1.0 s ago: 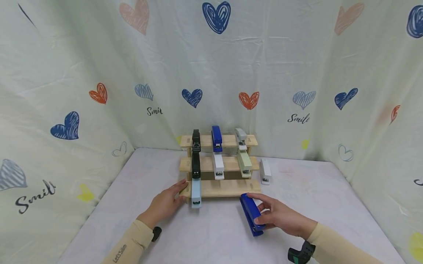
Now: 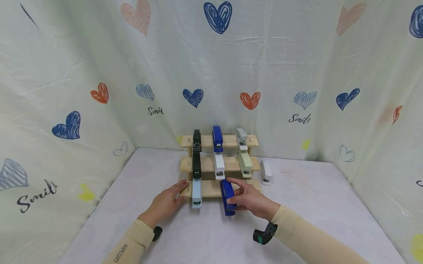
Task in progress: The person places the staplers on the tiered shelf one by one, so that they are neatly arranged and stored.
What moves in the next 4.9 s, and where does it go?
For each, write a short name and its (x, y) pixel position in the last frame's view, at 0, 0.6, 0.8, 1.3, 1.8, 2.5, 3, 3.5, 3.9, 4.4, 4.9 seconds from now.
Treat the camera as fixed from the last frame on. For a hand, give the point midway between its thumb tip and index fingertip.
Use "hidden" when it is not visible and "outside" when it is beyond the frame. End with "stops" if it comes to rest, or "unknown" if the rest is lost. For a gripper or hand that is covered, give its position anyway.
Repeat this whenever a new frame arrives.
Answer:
dark blue stapler: (228, 197) (224, 196) (223, 196) (222, 194) stops
right hand: (225, 191) (221, 191) (222, 192) (221, 193) (220, 190) (222, 191) (235, 195) (264, 185) (271, 173) (266, 170) (266, 169)

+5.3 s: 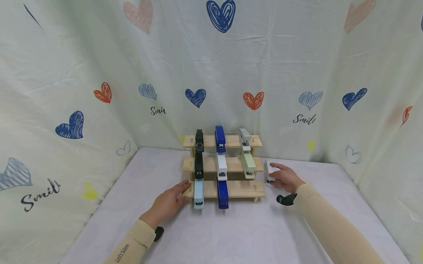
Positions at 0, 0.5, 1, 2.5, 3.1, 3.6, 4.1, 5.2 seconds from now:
white stapler: (269, 172) (274, 178) (279, 183) (256, 195) (252, 194) stops
right hand: (270, 171) (276, 176) (281, 182) (256, 193) (252, 194) (251, 191) stops

